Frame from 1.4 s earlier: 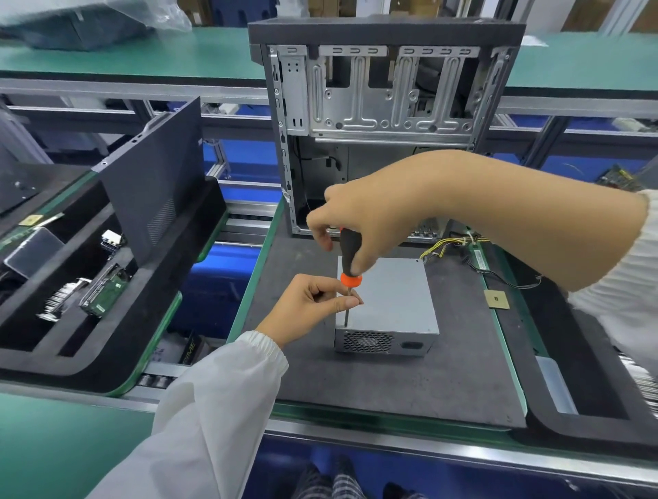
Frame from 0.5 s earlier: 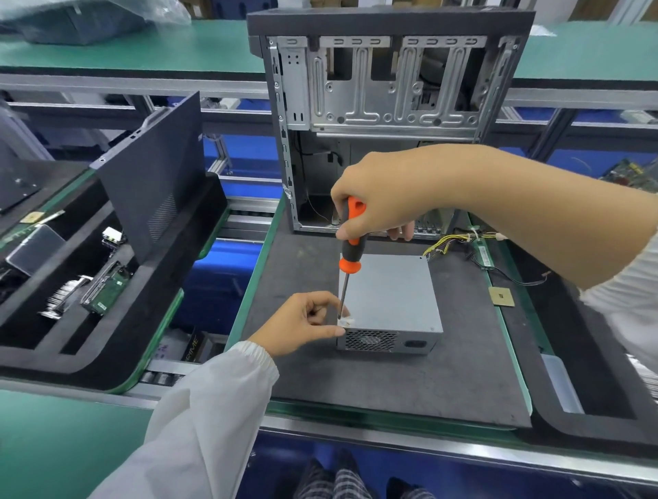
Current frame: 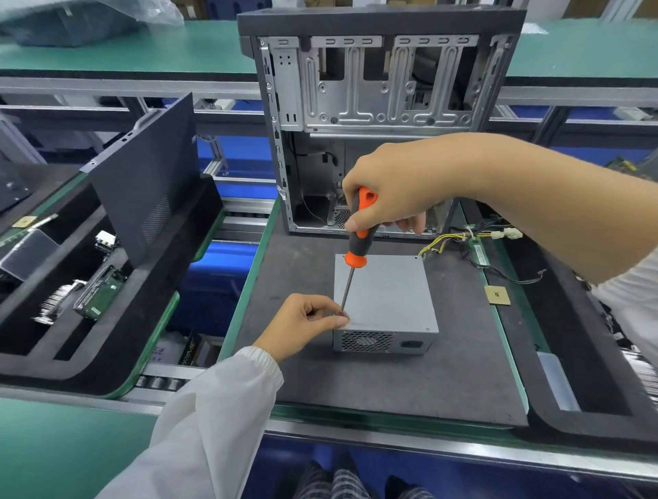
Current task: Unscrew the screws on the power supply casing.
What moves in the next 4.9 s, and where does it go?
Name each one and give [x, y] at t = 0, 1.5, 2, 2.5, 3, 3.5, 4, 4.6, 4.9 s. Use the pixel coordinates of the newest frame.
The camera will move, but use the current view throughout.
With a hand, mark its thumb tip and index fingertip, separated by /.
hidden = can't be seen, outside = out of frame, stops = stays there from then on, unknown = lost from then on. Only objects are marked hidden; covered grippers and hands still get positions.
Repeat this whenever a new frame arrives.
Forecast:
orange and black screwdriver: [357, 253] [353, 266] [355, 264] [351, 266] [350, 267] [346, 269] [347, 269] stops
left hand: [346, 317]/[348, 316] [339, 319]/[344, 305] [345, 320]/[345, 306] [342, 319]/[344, 304] [340, 319]/[344, 304] [335, 322]/[348, 320] [338, 318]/[348, 314] [347, 307]/[355, 304] [345, 310]/[355, 306]
right hand: [342, 221]/[361, 217] [336, 237]/[357, 229] [336, 234]/[361, 227] [333, 238]/[356, 228] [333, 239]/[359, 229] [323, 239]/[354, 226] [328, 251]/[341, 228] [318, 242]/[347, 234] [328, 248]/[357, 246]

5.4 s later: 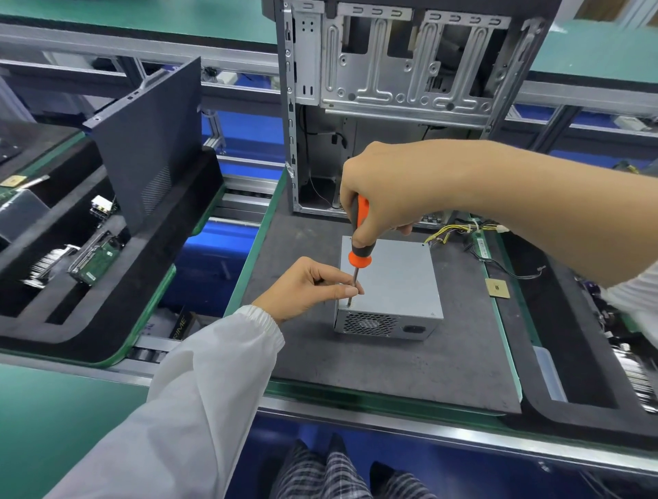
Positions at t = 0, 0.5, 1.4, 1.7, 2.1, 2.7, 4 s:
orange and black screwdriver: [361, 252] [365, 252] [426, 229] [465, 235] [486, 252] [484, 254] [476, 251]
left hand: [356, 289]/[365, 286] [346, 286]/[354, 282] [335, 268]/[334, 281] [385, 272]/[391, 270] [421, 297]/[426, 286] [420, 301]/[425, 294] [453, 289]/[459, 289]
right hand: [350, 240]/[364, 226] [357, 241]/[371, 230] [407, 218]/[434, 212] [457, 202]/[496, 218] [474, 215]/[516, 230] [478, 218]/[513, 233] [465, 233]/[477, 198]

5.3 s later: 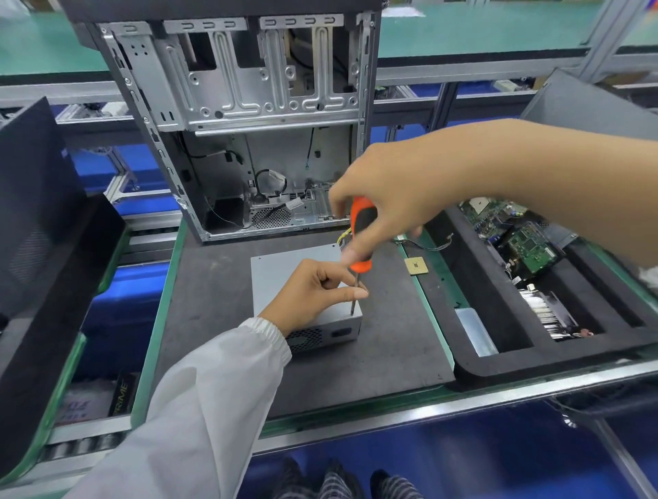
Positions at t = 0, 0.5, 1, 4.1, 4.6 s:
right hand: [334, 261]/[355, 229] [345, 270]/[343, 231] [349, 272]/[340, 235] unknown

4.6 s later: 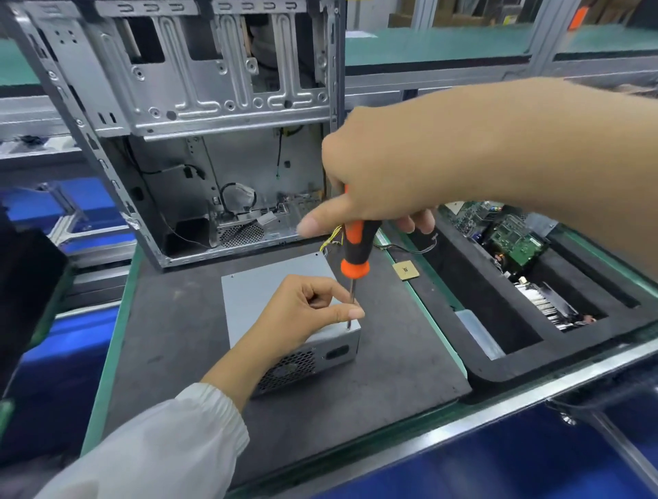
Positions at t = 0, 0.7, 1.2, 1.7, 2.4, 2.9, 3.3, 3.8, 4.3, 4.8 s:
orange and black screwdriver: hidden [366, 249] [382, 248] [297, 261] [234, 297] [237, 295] [240, 293] [243, 291] [259, 262] [340, 284]
left hand: [362, 310]/[354, 311] [361, 320]/[344, 319] [355, 306]/[335, 314] [216, 301]/[221, 309] [241, 353]/[215, 377] [233, 379]/[229, 374] [234, 372]/[223, 362] [232, 382]/[244, 353] [238, 356]/[218, 320] [246, 377]/[227, 311]

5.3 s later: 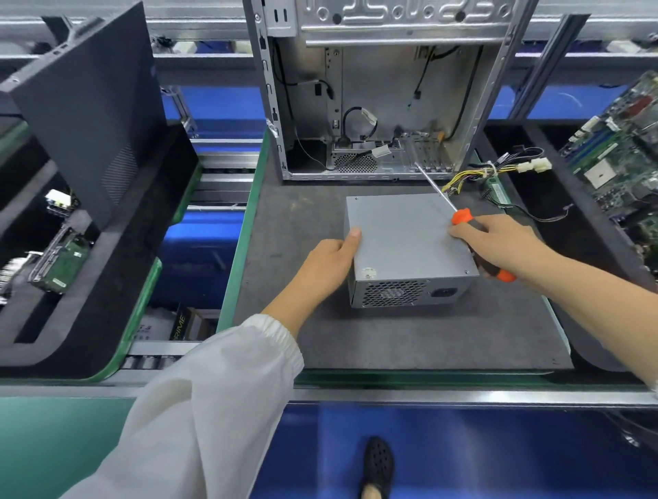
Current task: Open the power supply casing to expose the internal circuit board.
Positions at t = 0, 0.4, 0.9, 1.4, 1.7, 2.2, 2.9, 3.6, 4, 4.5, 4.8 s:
orange and black screwdriver: [466, 223] [470, 192] [474, 173] [478, 119] [483, 116] [452, 130] [422, 186] [494, 210] [489, 211] [489, 211] [478, 206]
gray metal power supply cover: [408, 236] [416, 207] [418, 193] [381, 152] [363, 162] [358, 174] [301, 187] [321, 211] [329, 212] stops
power supply base with circuit board: [409, 289] [409, 289] [409, 289] [409, 289] [409, 289] [409, 289] [398, 258] [444, 268] stops
left hand: [361, 227]/[346, 263] [360, 193]/[344, 230] [362, 178]/[341, 214] [305, 137]/[317, 144] [300, 141]/[288, 166] [302, 177]/[307, 157] [241, 191]/[241, 207] [270, 214]/[280, 222] [287, 223]/[290, 226] [282, 227]/[293, 236] [295, 201]/[281, 189]
right hand: [447, 226]/[465, 247] [441, 199]/[480, 219] [444, 179]/[486, 203] [438, 140]/[444, 103] [437, 134]/[433, 95] [416, 169]/[414, 147] [418, 200]/[418, 197] [483, 223]/[485, 221] [479, 220]/[478, 217] [479, 219]/[479, 218] [478, 214]/[472, 214]

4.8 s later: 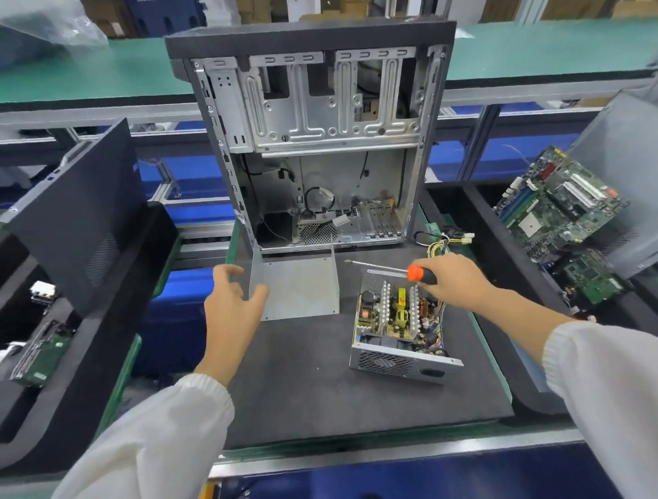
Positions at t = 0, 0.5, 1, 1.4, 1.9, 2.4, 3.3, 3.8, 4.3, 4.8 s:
orange and black screwdriver: [418, 274] [436, 269] [436, 284] [441, 288] [446, 292] [439, 292] [419, 269] [465, 265] [481, 304] [480, 309]
power supply base with circuit board: [401, 325] [410, 325] [399, 331] [402, 332] [402, 333] [407, 336] [412, 325] [415, 315] stops
left hand: [259, 286]/[246, 277] [359, 324]/[349, 338] [267, 350]/[291, 333] [284, 356]/[299, 333] [296, 332]/[296, 320] [367, 317]/[350, 311] [365, 316]/[358, 338] [378, 267]/[379, 246] [381, 270]/[377, 280] [423, 357]/[407, 337]
right hand: [419, 281]/[414, 281] [436, 285]/[449, 287] [437, 316]/[442, 308] [443, 320]/[447, 315] [439, 322]/[454, 317] [438, 321]/[458, 308] [429, 274]/[419, 271] [457, 280]/[468, 282] [463, 321]/[472, 319] [456, 326]/[470, 329]

